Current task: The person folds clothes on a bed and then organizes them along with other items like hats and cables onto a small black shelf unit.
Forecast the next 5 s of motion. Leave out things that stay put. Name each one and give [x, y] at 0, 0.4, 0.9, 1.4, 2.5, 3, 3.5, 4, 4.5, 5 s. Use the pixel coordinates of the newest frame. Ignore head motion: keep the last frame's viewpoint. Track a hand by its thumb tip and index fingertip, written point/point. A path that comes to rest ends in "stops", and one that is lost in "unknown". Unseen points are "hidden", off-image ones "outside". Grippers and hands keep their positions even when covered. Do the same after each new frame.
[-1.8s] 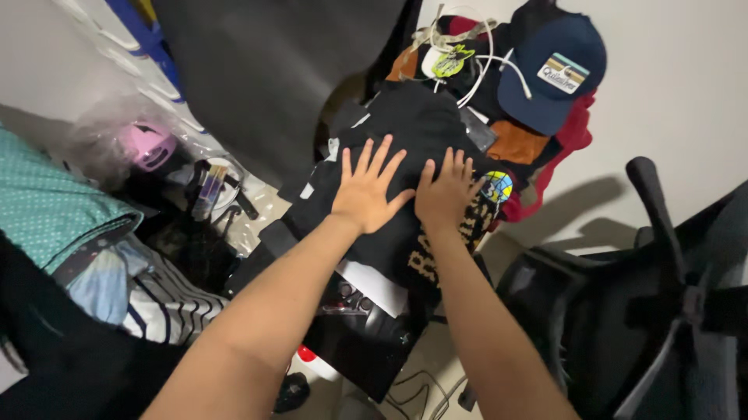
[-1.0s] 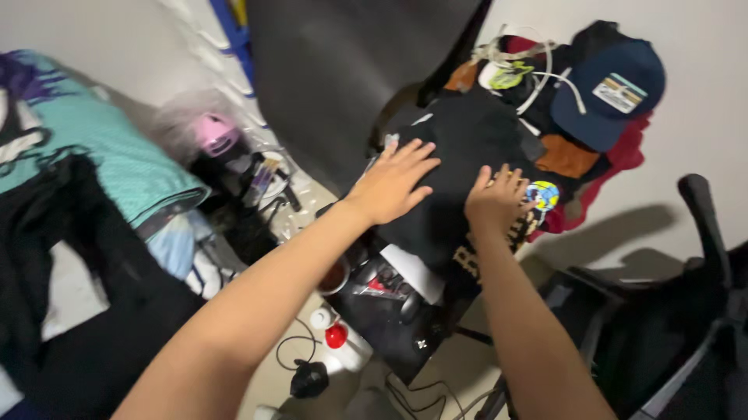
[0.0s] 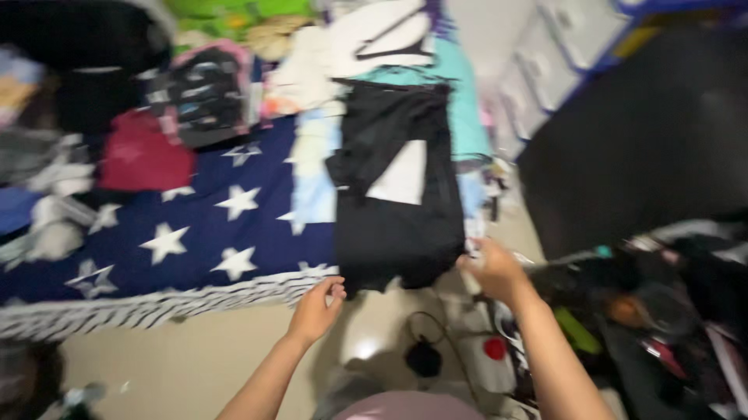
plain black cloth: [376, 138] [376, 138] [356, 131] [325, 61] outside outside outside [106, 156] [174, 198] [213, 215]
left hand: [340, 296]/[338, 282] [272, 301]/[270, 290] [246, 254]/[245, 244] [206, 184]/[205, 175] [73, 24]/outside outside outside [48, 237]/[57, 242] [122, 194]/[128, 203] [171, 284]/[154, 294]
right hand: [461, 260]/[474, 239] [371, 261]/[378, 243] [350, 172]/[366, 172] [331, 25]/[346, 29] outside outside outside [258, 189]/[267, 194] [259, 156]/[274, 157] [270, 255]/[302, 245]

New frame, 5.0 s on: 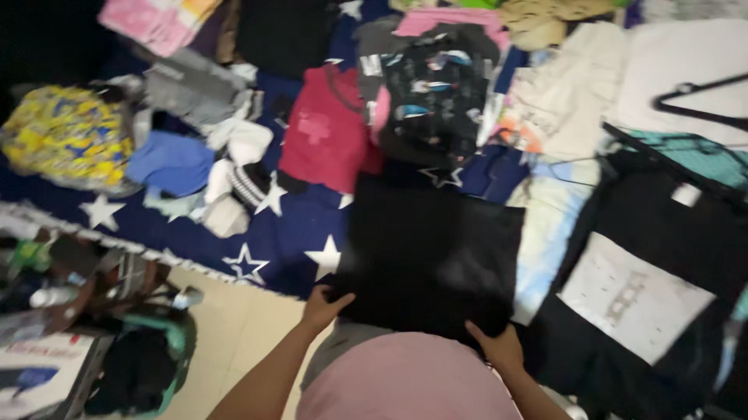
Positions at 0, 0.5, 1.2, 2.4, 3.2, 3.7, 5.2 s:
plain black cloth: [429, 257] [434, 241] [418, 232] [405, 248] [454, 232] [314, 158] outside
left hand: [350, 296]/[324, 287] [350, 260]/[352, 256] [313, 272]/[314, 262] [339, 247]/[331, 246] [444, 275]/[431, 249] [218, 147]/[223, 132] [341, 177]/[344, 161]
right hand: [467, 324]/[500, 320] [492, 300]/[496, 294] [485, 321]/[496, 312] [463, 286]/[469, 284] [466, 257]/[459, 254] [298, 162]/[296, 133] [445, 269]/[460, 261]

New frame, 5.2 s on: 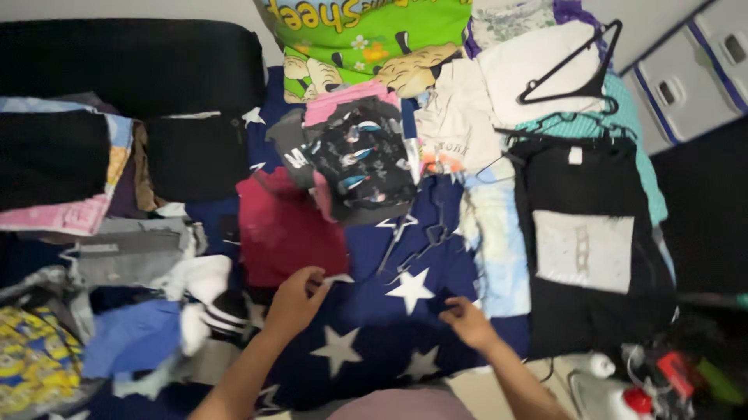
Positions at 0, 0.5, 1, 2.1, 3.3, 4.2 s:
black shorts with blue print: [360, 152] [367, 150] [390, 136] outside outside outside
dark gray FAKEFACE T-shirt: [368, 208] [368, 208] [368, 208] [368, 208] [368, 208] [333, 143]
left hand: [323, 287]/[318, 271] [419, 193]/[395, 160] [366, 147]/[360, 122] outside outside [247, 303]/[245, 288]
right hand: [443, 316]/[451, 301] [479, 313]/[477, 299] [471, 210]/[451, 219] [15, 344]/[35, 325] [298, 257]/[297, 253] [364, 157]/[358, 153]

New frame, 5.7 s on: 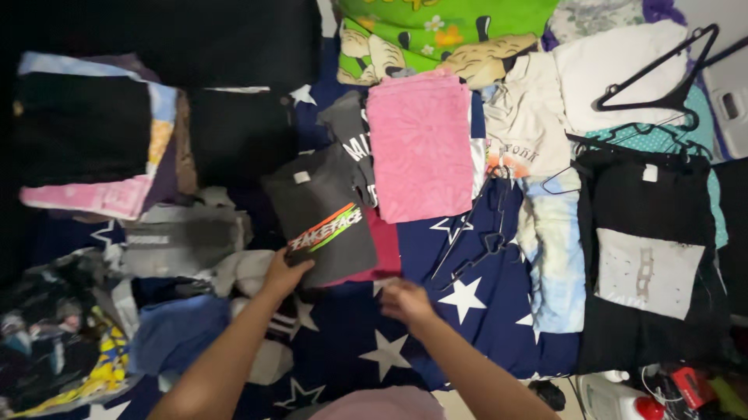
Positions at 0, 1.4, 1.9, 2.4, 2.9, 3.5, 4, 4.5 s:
pink towel: [421, 146] [172, 5] [48, 104] [46, 127] stops
black shorts with white lines: hidden hidden [398, 142] [398, 142] [414, 147] [409, 145] [359, 151] outside
left hand: [313, 262]/[294, 246] [209, 295]/[201, 277] [191, 319]/[183, 302] [217, 308]/[212, 294] [279, 310]/[275, 294] [297, 310]/[292, 296] [255, 276]/[317, 269] outside
right hand: [388, 283]/[386, 283] outside [77, 192]/[77, 207] [401, 192]/[401, 195] [427, 180]/[421, 186] [446, 153]/[443, 158] [377, 137]/[375, 134] [49, 285]/[40, 282]

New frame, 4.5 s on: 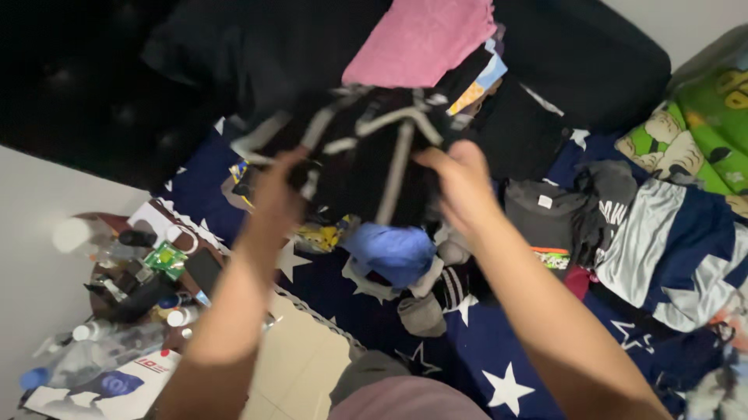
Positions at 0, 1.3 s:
black shorts with white lines: [351, 152] [380, 169]
navy and silver shorts: [676, 254] [659, 245]
left hand: [308, 165]/[308, 150] [491, 294]/[494, 268]
right hand: [422, 158]/[418, 151] [663, 278]/[666, 278]

